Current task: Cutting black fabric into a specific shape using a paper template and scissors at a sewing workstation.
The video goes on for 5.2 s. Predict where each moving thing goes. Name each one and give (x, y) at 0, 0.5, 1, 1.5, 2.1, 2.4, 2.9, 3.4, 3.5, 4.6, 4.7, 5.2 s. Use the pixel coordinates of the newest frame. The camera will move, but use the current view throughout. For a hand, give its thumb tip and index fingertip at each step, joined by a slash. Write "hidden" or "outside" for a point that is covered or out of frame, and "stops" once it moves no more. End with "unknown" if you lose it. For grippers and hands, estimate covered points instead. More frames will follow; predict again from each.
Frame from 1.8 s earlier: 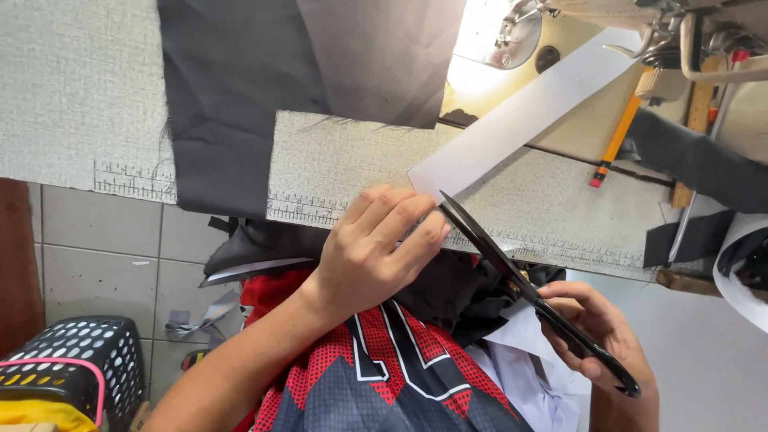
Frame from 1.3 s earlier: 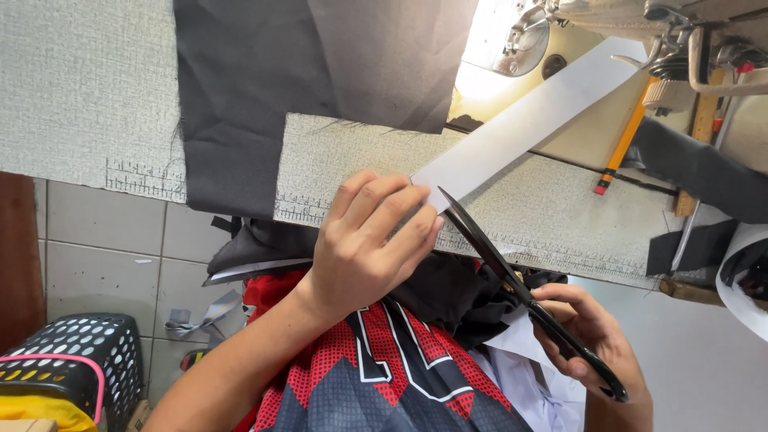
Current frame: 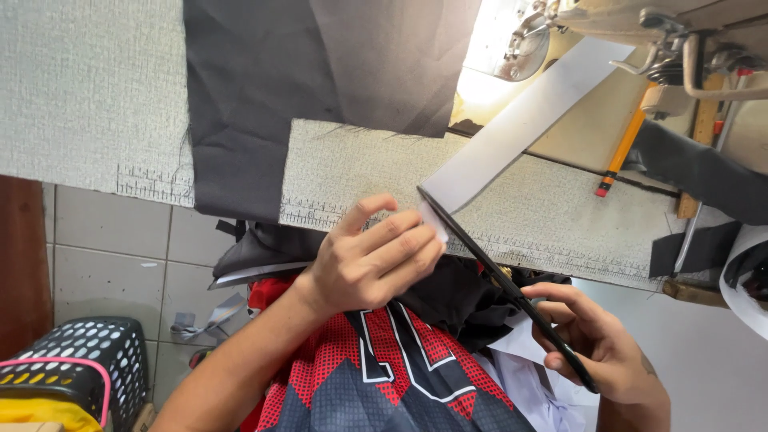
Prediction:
black-handled scissors: (510, 289) (679, 217) (690, 188) stops
white paper template strip: (526, 124) (547, 135) (571, 155) (566, 153) (589, 176) (582, 167) (630, 205) (455, 182) (450, 172) (414, 93) (416, 98) (423, 119)
black fabric piece: (318, 66) (318, 66) (318, 66) outside outside (310, 134) (318, 120) (324, 86) (321, 95) (309, 120) (309, 121) (322, 126)
left hand: (441, 249)/(435, 247) (480, 252)/(479, 223) (351, 159)/(343, 90) (351, 135)/(310, 26) outside (302, 127)/(323, 36) (368, 118)/outside outside outside outside outside outside
right hand: (549, 360)/(526, 293) (643, 264)/(681, 230) (659, 229)/(691, 179) (515, 175)/(560, 120) (522, 184)/(579, 151) (532, 191)/(575, 173) (575, 222)/(599, 201) (451, 222)/(436, 189) (449, 221)/(435, 183) (431, 224)/(426, 189) (429, 233)/(423, 202) (435, 241)/(427, 218)

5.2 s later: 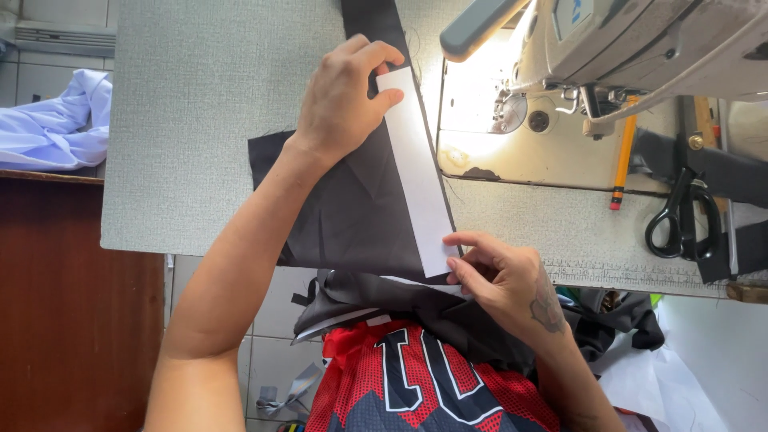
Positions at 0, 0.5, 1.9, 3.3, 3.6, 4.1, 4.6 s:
white paper template strip: (420, 173) (437, 232) (469, 221) (477, 222) (476, 230) (482, 221) (488, 212)
black fabric piece: (358, 192) (374, 223) (406, 206) (407, 215) (411, 214) (417, 211) (419, 203)
left hand: (398, 97)/(399, 64) (450, 234)/(433, 162) (479, 217)/(475, 144) (479, 206)/(476, 151) (481, 216)/(479, 161) (491, 204)/(491, 150) (492, 128)/(499, 84)
right hand: (453, 264)/(444, 246) (670, 305)/(642, 307) outside (524, 156)/(534, 136) (509, 129)/(518, 126) (527, 128)/(530, 126) (499, 187)/(506, 163)

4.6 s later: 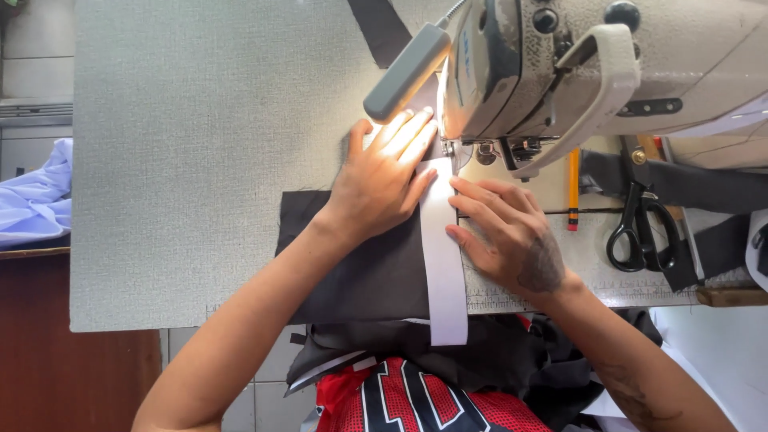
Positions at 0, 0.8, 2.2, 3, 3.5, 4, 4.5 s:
white paper template strip: (443, 250) (448, 246) (442, 240) (443, 240) (438, 224) stops
black fabric piece: (374, 250) (377, 256) (379, 253) (377, 253) (377, 242) (370, 224) (373, 228)
left hand: (435, 168)/(435, 126) (439, 203)/(441, 168) (434, 195)/(440, 166) (444, 208)/(438, 165) (441, 190)/(438, 146) (441, 325)/(445, 254) (429, 305)/(442, 290)
right hand: (449, 225)/(452, 201) (452, 221)/(453, 193) (446, 219)/(450, 188) (453, 147)/(461, 131) (479, 187)/(491, 179) (470, 277)/(462, 256) (464, 282)/(463, 252)

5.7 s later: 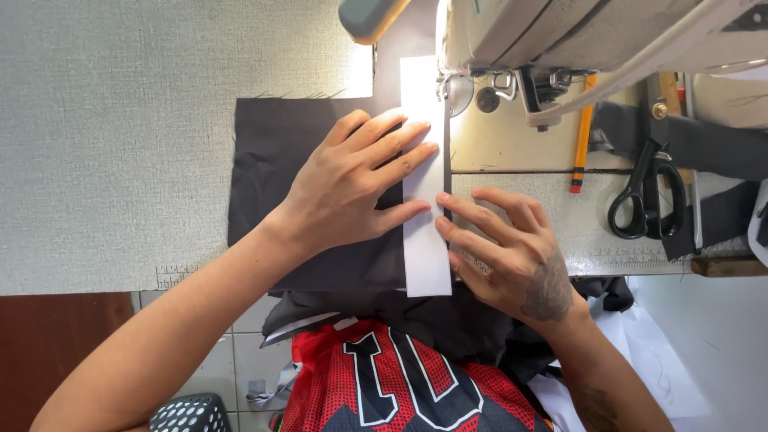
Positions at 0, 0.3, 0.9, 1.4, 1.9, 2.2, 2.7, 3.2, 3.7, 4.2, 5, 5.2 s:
white paper template strip: (425, 176) (424, 128) (422, 89) (419, 97) (421, 93) (422, 84) (423, 35) (425, 35) (424, 30) (425, 24) (412, 28) (409, 47)
black fabric piece: (342, 186) (336, 149) (326, 120) (327, 119) (328, 119) (330, 107) (319, 43) (326, 42) (328, 37) (326, 29) (306, 35) (301, 50)
left hand: (429, 199)/(431, 147) (429, 159)/(426, 105) (417, 153)/(411, 116) (418, 191)/(418, 152) (421, 194)/(429, 145) (422, 184)/(431, 131) (423, 117)/(424, 69) (419, 124)/(424, 117) (401, 158)/(416, 140) (404, 163)/(413, 135) (407, 159)/(414, 121) (412, 159)/(416, 115)
right hand: (453, 242)/(441, 228) (453, 205)/(442, 186) (450, 189)/(439, 181) (444, 213)/(444, 205) (442, 232)/(438, 221) (440, 223)/(438, 210) (435, 174)/(440, 152) (438, 181)/(440, 151) (437, 182)/(434, 152) (436, 185)/(438, 147) (449, 176)/(456, 142) (453, 176)/(458, 146)

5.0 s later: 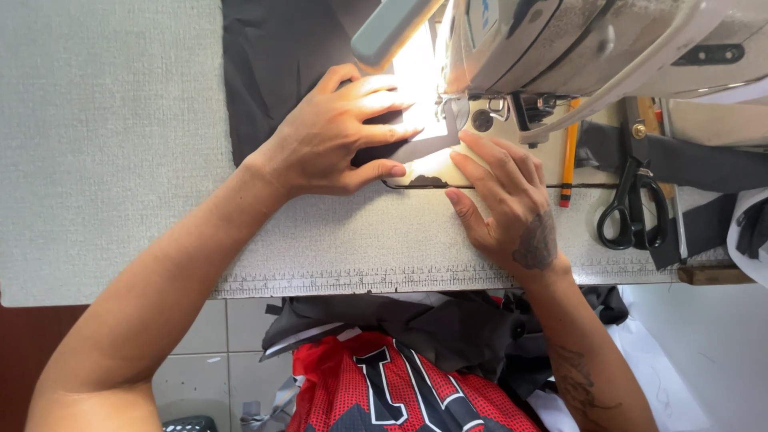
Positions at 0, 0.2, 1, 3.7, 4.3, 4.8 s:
white paper template strip: (414, 54) (411, 70) (384, 85) (315, 60) (315, 60) (330, 75)
black fabric piece: (318, 60) (313, 73) (318, 150) (325, 151) (323, 150) (344, 159)
left hand: (410, 172)/(415, 137) (415, 172)/(418, 131) (457, 161)/(425, 129) (428, 150)/(419, 117) (428, 149)/(419, 116) (310, 122)/(311, 80)
right hand: (450, 187)/(455, 156) (453, 187)/(457, 160) (465, 194)/(464, 179) unknown

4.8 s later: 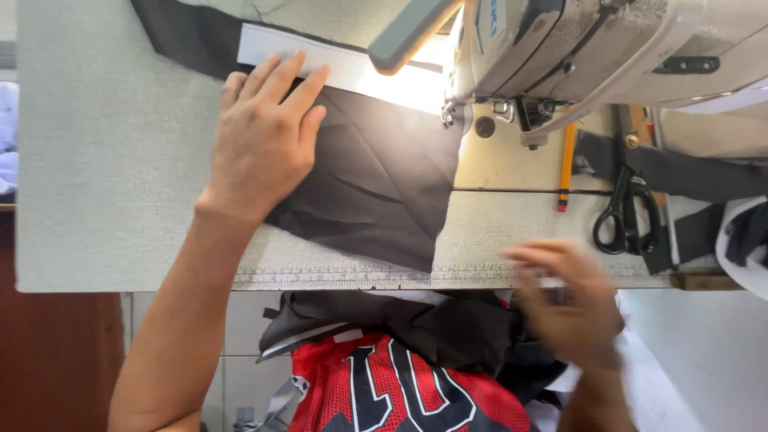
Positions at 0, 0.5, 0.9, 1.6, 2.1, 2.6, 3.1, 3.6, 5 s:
white paper template strip: (344, 70) (427, 205) (430, 206) (433, 206) (434, 202) (435, 184) (436, 158) (436, 130) (443, 53)
black fabric piece: (354, 150) (502, 202) (507, 197) (508, 192) (509, 189) (507, 174) (504, 157) (503, 144) (450, 137)
left hand: (324, 113)/(326, 74) (459, 317)/(433, 247) (431, 192)/(431, 154) (438, 196)/(444, 140) (439, 192)/(445, 134) (438, 171)/(444, 113) (437, 143)/(442, 79) (436, 111)/(437, 56) (433, 105)/(440, 79)
right hand: (526, 279)/(521, 252) (614, 162)/(607, 149) (434, 237)/(442, 207) (435, 252)/(450, 222) (437, 247)/(452, 219) (439, 228)/(451, 200) (447, 217)/(453, 200) (435, 238)/(446, 217) (444, 233)/(450, 213)

